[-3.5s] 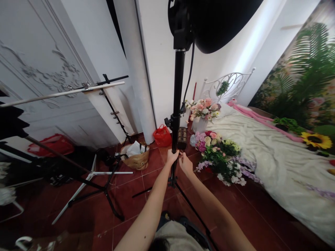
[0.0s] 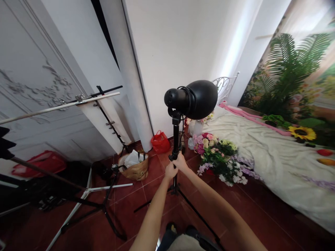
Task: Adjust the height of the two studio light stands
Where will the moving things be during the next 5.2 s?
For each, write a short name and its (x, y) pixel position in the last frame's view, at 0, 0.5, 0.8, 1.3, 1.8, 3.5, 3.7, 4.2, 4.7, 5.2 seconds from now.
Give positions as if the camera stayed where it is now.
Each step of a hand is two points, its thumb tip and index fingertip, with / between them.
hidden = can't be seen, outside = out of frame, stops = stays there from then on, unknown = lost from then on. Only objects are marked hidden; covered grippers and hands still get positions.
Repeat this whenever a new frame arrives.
right hand: (171, 158)/(173, 156) (176, 165)/(180, 154) (181, 171)/(181, 162) (183, 157)/(183, 156) (180, 153)/(181, 152) (184, 158)/(182, 164) (188, 174)/(187, 182) unknown

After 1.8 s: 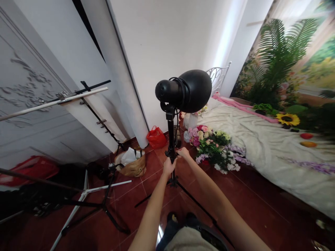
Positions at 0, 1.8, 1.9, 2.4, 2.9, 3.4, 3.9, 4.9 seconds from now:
right hand: (176, 148)/(177, 146) (180, 152)/(179, 158) (185, 168)/(185, 175) unknown

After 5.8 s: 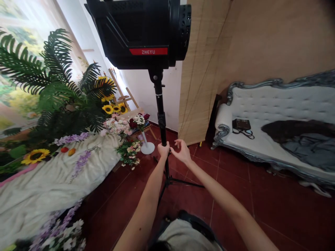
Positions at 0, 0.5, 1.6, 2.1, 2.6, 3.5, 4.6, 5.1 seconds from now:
black light stand with red-labelled ZHEYU studio light: (162, 117) (161, 116) (163, 135) (163, 135) (164, 136) (164, 138) stops
right hand: (172, 149)/(174, 141) (152, 120)/(158, 119) (159, 140)/(163, 139) (159, 143)/(162, 140) (162, 145)/(162, 138) (173, 152)/(172, 146) unknown

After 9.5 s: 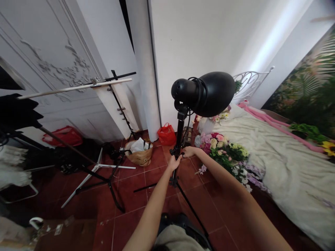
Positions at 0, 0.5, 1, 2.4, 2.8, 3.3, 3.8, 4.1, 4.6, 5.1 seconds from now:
black light stand with round reflector lamp: (179, 137) (179, 138) (179, 137) (179, 136) (179, 136) (179, 136) (180, 135) (183, 121) (184, 113) (183, 113)

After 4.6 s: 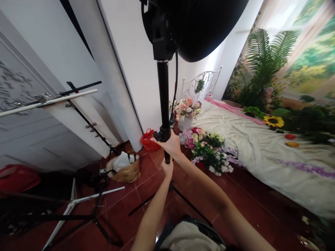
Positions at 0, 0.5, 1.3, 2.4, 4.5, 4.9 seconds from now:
right hand: (155, 140)/(163, 133) (175, 154)/(174, 145) (176, 161)/(174, 159) (177, 161)/(173, 157) (176, 161)/(173, 158) (175, 159)/(173, 161)

